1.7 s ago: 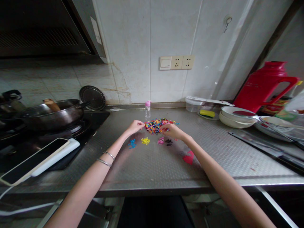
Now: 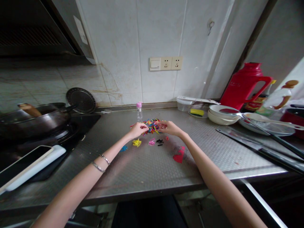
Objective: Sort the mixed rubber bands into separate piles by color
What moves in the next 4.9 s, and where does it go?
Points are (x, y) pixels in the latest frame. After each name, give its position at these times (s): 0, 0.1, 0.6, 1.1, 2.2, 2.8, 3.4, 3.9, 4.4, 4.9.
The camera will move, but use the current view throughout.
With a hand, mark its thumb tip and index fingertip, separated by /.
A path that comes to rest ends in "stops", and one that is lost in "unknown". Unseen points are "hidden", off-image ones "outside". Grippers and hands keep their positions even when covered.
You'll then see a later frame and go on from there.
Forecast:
left hand: (149, 129)/(149, 130) (150, 129)/(150, 130) (151, 130)/(151, 131) (153, 132)/(153, 133) (138, 124)/(138, 125) (131, 126)/(132, 128) (138, 134)/(138, 133) (137, 128)/(137, 129) (147, 139)/(147, 139) (146, 136)/(146, 137)
right hand: (159, 130)/(156, 126) (156, 132)/(154, 125) (153, 132)/(152, 132) (158, 128)/(157, 129) (161, 129)/(158, 128) (152, 136)/(148, 135) (155, 134)/(152, 135) (156, 133)/(153, 135) (162, 130)/(159, 129) (159, 134)/(157, 133)

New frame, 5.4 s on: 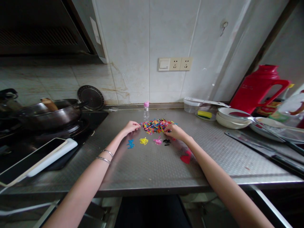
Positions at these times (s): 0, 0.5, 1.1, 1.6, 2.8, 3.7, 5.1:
left hand: (140, 126)/(140, 128) (141, 127)/(140, 128) (140, 127)/(140, 128) (141, 126)/(140, 128) (149, 128)/(149, 129) (154, 133)/(155, 134) (148, 132)/(149, 131)
right hand: (166, 133)/(164, 133) (168, 130)/(165, 130) (160, 129)/(157, 129) (151, 134)/(148, 134) (171, 126)/(169, 127) (170, 129)/(169, 130) (178, 131)/(174, 130)

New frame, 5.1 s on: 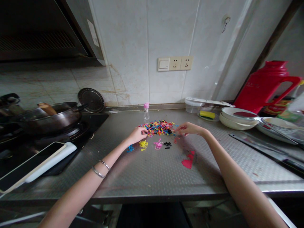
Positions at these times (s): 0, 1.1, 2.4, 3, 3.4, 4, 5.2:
yellow rubber band: hidden hidden (156, 134) (152, 135) (145, 143) hidden hidden
blue rubber band: hidden hidden hidden hidden (142, 126) (131, 142) hidden
left hand: (147, 135)/(148, 134) (145, 134)/(145, 135) (145, 133)/(146, 132) (151, 134)/(151, 136) (142, 126)/(142, 129) (131, 141)/(131, 142) (142, 120)/(143, 121)
right hand: (179, 134)/(175, 133) (171, 135)/(169, 135) (160, 134)/(159, 135) (156, 135)/(155, 136) (148, 144)/(146, 143) (156, 137)/(153, 136) (178, 132)/(176, 134)

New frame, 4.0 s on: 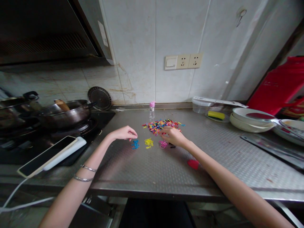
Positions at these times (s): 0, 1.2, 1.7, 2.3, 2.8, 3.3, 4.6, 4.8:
left hand: (137, 138)/(137, 139) (148, 118)/(149, 119) (147, 121)/(147, 122) (160, 127)/(160, 127) (165, 129)/(164, 132) (148, 132)/(148, 134) (144, 127)/(144, 128) (144, 128)/(144, 128)
right hand: (162, 135)/(159, 135) (185, 132)/(182, 133) (184, 130)/(182, 132) (173, 126)/(173, 127) (168, 129)/(168, 130) (171, 128)/(170, 128) (166, 131)/(164, 132) (172, 128)/(170, 128)

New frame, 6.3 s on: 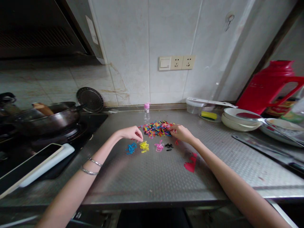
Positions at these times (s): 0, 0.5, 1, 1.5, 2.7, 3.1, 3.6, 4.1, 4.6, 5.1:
pink rubber band: hidden hidden (168, 129) (160, 141) hidden hidden hidden hidden hidden hidden
blue rubber band: hidden hidden hidden hidden hidden hidden (167, 130) (158, 131) (130, 149) hidden
left hand: (142, 142)/(142, 143) (146, 139)/(146, 140) (145, 135)/(145, 137) (143, 133)/(143, 133) (144, 140)/(145, 141) (145, 137)/(145, 138) (141, 131)/(141, 132) (137, 129)/(137, 131) stops
right hand: (172, 132)/(169, 131) (169, 134)/(168, 133) (170, 131)/(169, 131) (163, 142)/(160, 142) (175, 133)/(171, 132) (173, 135)/(168, 134) (173, 132)/(169, 132) (160, 135)/(156, 135) (134, 150)/(129, 148) (175, 130)/(172, 129)

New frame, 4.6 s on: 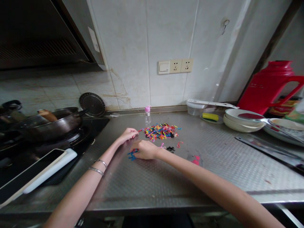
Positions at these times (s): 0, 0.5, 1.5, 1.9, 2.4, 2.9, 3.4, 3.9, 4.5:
green rubber band: hidden hidden (177, 131) (179, 128) (180, 137) (178, 135) hidden hidden hidden
red rubber band: hidden hidden hidden hidden (148, 135) (147, 131) (178, 143) hidden hidden
left hand: (138, 133)/(138, 135) (139, 133)/(138, 136) (151, 132)/(151, 132) (149, 134)/(149, 134) (149, 137)/(149, 136) (148, 132)/(148, 133) (177, 142)/(176, 143) (167, 131)/(167, 132) (152, 126)/(152, 127)
right hand: (136, 154)/(131, 152) (176, 133)/(173, 132) (180, 134)/(176, 133) (184, 130)/(180, 128) (184, 140)/(179, 139) (184, 137)/(180, 137) (184, 135)/(181, 135) (178, 135)/(174, 132) (176, 135)/(174, 136)

